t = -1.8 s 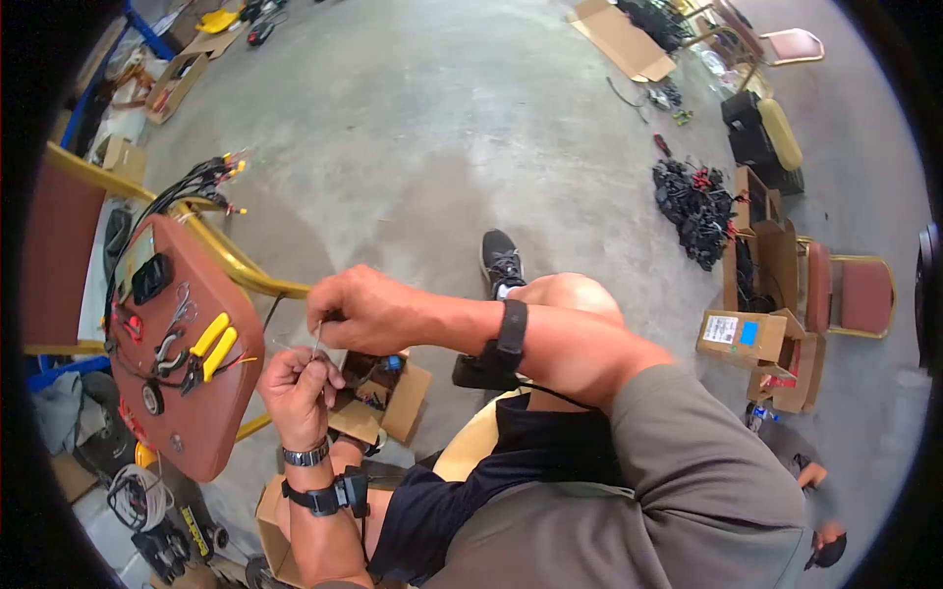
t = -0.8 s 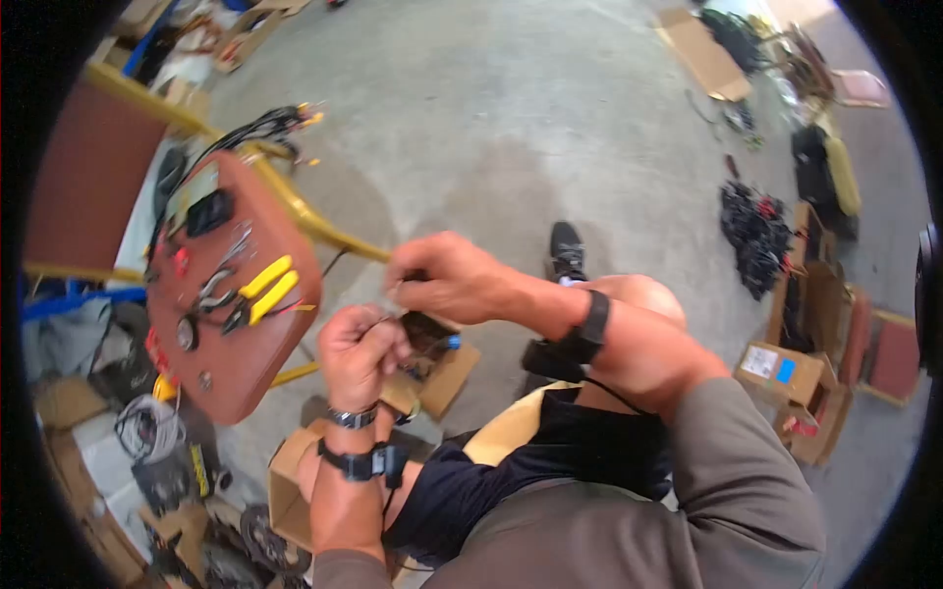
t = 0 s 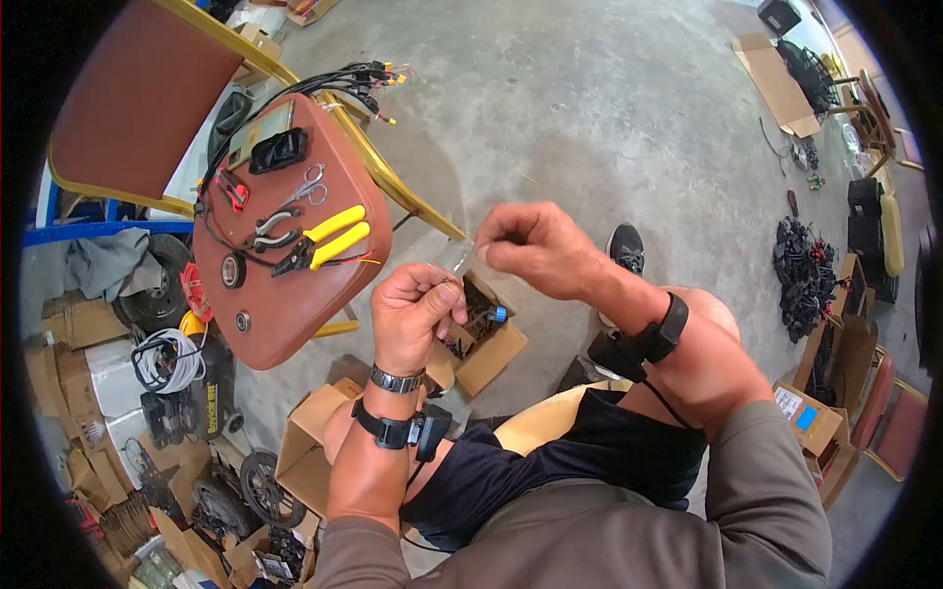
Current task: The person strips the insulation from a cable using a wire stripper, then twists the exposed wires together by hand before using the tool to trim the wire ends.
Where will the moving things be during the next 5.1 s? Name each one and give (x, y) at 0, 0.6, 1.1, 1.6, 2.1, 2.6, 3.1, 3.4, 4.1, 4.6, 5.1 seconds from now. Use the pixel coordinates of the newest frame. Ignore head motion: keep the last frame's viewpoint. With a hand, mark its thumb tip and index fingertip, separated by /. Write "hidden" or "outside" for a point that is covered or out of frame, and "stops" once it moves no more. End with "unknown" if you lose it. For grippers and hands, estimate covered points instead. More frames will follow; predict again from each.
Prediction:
short black cable with thin exposed wires: (454, 274) (418, 287) (407, 294) (436, 267) (476, 254) (470, 257) (473, 259) (471, 256) (472, 260) (473, 263) (473, 272)
left hand: (451, 285)/(446, 285) (416, 295)/(415, 292) (406, 306)/(408, 288) (450, 271)/(444, 256) (484, 261)/(477, 251) (474, 266)/(467, 254) (482, 269)/(474, 255) (475, 267)/(467, 258) (470, 265)/(473, 266) (469, 268)/(476, 271) (470, 272)/(478, 279)
right hand: (485, 252)/(481, 257) (474, 342)/(475, 337) (449, 344)/(455, 342) (478, 278)/(477, 266) (498, 235)/(493, 237) (500, 234)/(494, 234) (507, 232)/(509, 234) (510, 235)/(508, 233) (509, 239)/(505, 234) (511, 246)/(508, 239) (508, 255)/(507, 250)

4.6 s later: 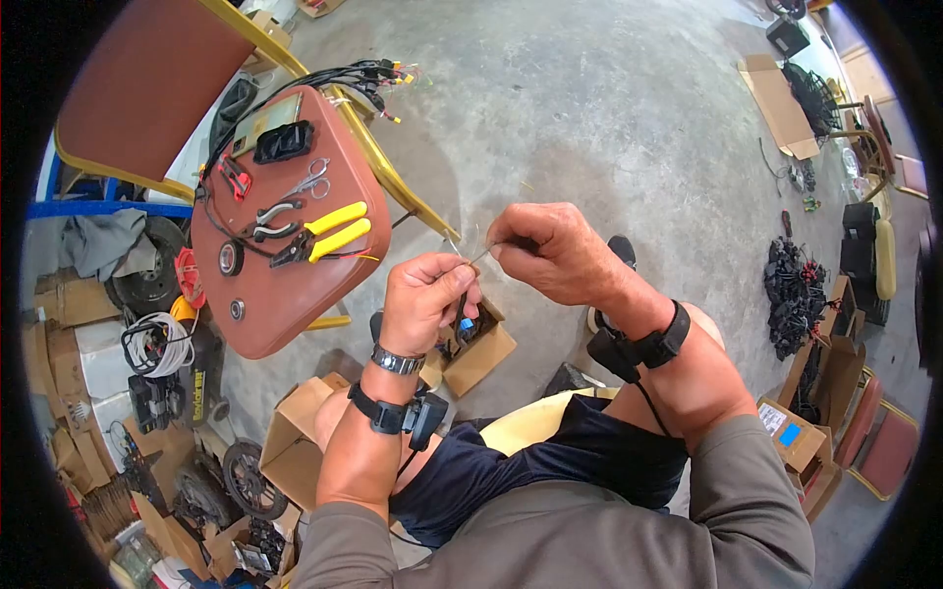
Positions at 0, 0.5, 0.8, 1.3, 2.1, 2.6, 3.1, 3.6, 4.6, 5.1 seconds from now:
short black cable with thin exposed wires: (470, 265) (470, 273) (472, 276) (473, 272) (479, 290) (476, 287) (484, 290) (476, 271) (471, 266) (459, 257)
left hand: (466, 270)/(472, 273) (467, 274)/(474, 281) (470, 277)/(476, 283) (468, 276)/(473, 280) (483, 302)/(482, 296) (477, 300)/(476, 292) (486, 302)/(484, 298) (475, 281)/(481, 271) (467, 275)/(472, 271) (455, 260)/(462, 256)
right hand: (508, 250)/(506, 244) (505, 259)/(504, 254) (506, 264)/(503, 260) (506, 262)/(502, 257) (512, 269)/(505, 270) (506, 248)/(500, 251) (495, 270)/(489, 269) (502, 247)/(496, 250) (505, 255)/(500, 253) (498, 244)/(498, 244)

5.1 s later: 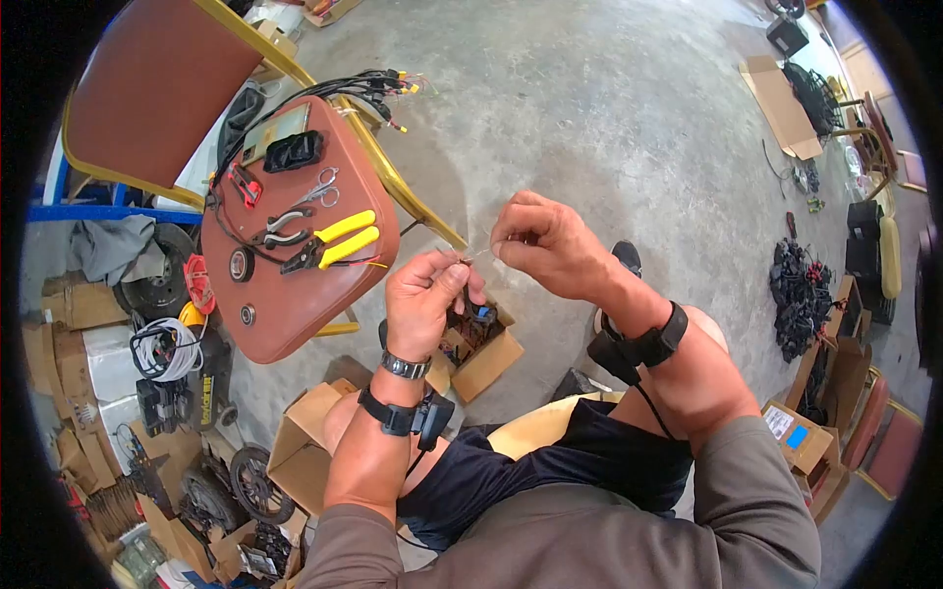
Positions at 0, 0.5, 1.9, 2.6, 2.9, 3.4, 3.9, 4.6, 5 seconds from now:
short black cable with thin exposed wires: (466, 264) (460, 268) (414, 306) (417, 305) (424, 301) (423, 298) (421, 294) (421, 297) (429, 303)
left hand: (462, 266)/(468, 263) (453, 264)/(459, 260) (409, 309)/(417, 304) (415, 308)/(420, 304) (422, 305)/(429, 300) (423, 299)/(428, 296) (420, 297)/(427, 295) (420, 299)/(424, 298) (429, 306)/(434, 307)
right hand: (503, 250)/(503, 250) (496, 276)/(493, 273) (437, 317)/(436, 321) (440, 299)/(436, 300) (445, 301)/(443, 302) (445, 311)/(446, 310) (447, 299)/(447, 294) (445, 312)/(444, 310) (455, 290)/(453, 287)

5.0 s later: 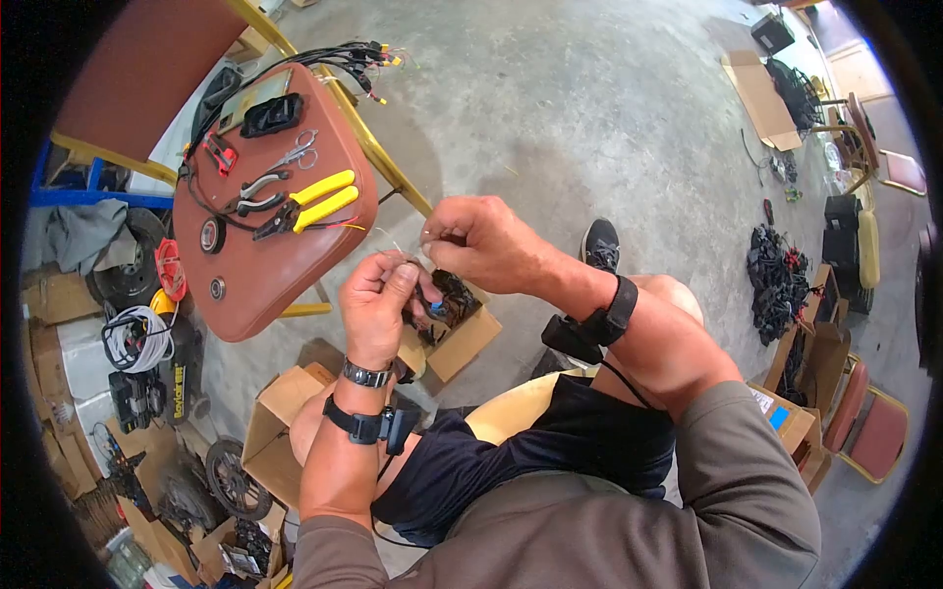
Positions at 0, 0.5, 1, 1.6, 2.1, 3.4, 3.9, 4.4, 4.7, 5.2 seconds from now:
left hand: (411, 265)/(416, 267) (423, 270)/(428, 274) (424, 273)/(428, 275) (422, 271)/(428, 272) (419, 268)/(424, 262) (406, 266)/(406, 262) (406, 271)/(406, 265) (411, 280)/(409, 273) (403, 276)/(400, 269) (408, 288)/(406, 282)
right hand: (439, 248)/(437, 245) (439, 247)/(438, 245) (441, 247)/(441, 248) (440, 245)/(436, 243) (442, 236)/(442, 235) (428, 276)/(426, 273) (442, 248)/(437, 245) (433, 242)/(430, 241) (431, 281)/(425, 280) (438, 259)/(433, 259)

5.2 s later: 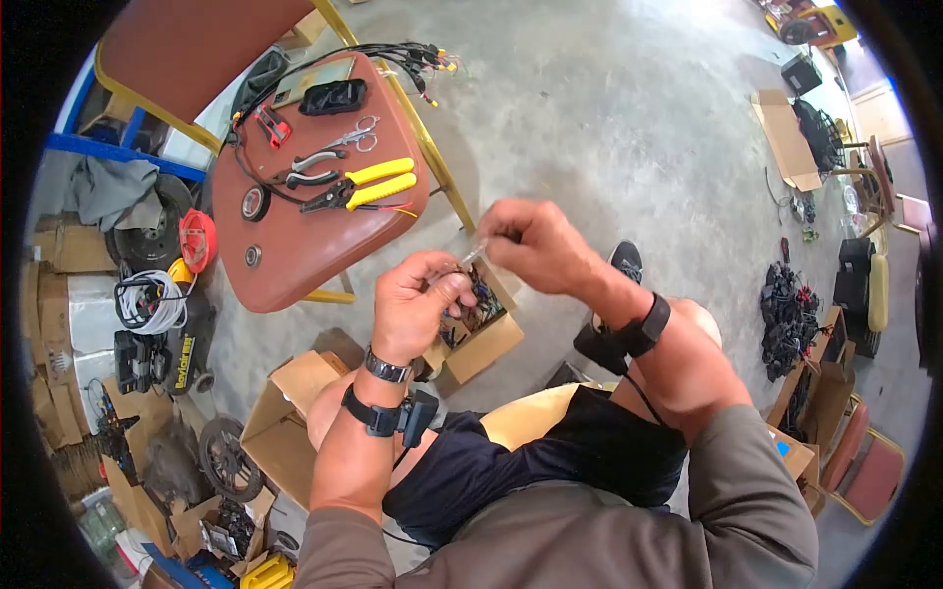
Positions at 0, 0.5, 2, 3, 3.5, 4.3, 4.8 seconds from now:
left hand: (459, 273)/(458, 267) (451, 264)/(452, 257) (453, 255)/(453, 247) (470, 268)/(470, 264) (456, 259)/(458, 254) (471, 265)/(468, 260) (466, 260)/(463, 252)
right hand: (490, 250)/(485, 249) (489, 273)/(487, 274) (482, 254)/(478, 251) (485, 239)/(483, 239) (476, 251)/(474, 248) (482, 241)/(480, 238) (486, 243)/(482, 240)

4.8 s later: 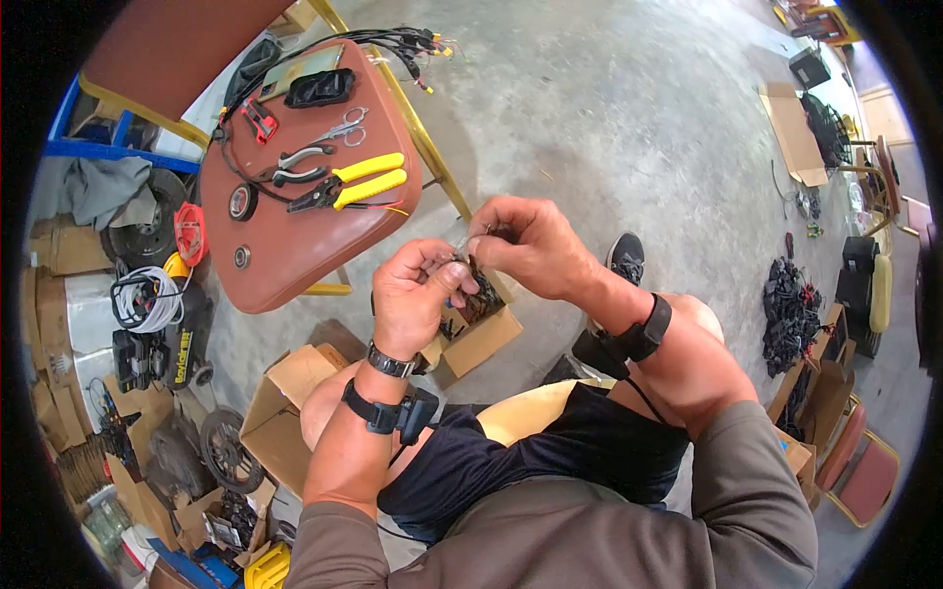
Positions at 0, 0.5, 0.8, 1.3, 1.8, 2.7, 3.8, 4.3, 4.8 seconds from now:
short black cable with thin exposed wires: (460, 258) (456, 256) (465, 258) (454, 253) (455, 254) (454, 259) (400, 283) (385, 285) (403, 280)
left hand: (459, 265)/(456, 255) (458, 261)/(453, 253) (463, 268)/(459, 259) (458, 261)/(453, 252) (456, 262)/(454, 254) (449, 258)/(450, 254) (403, 286)/(402, 278) (388, 294)/(385, 283) (408, 288)/(407, 279)
right hand: (480, 247)/(476, 243) (474, 269)/(471, 268) (483, 251)/(482, 249) (484, 256)/(483, 254) (477, 274)/(471, 272) (479, 273)/(478, 271) (479, 217)/(477, 214) (424, 256)/(418, 252) (402, 197)/(372, 157)

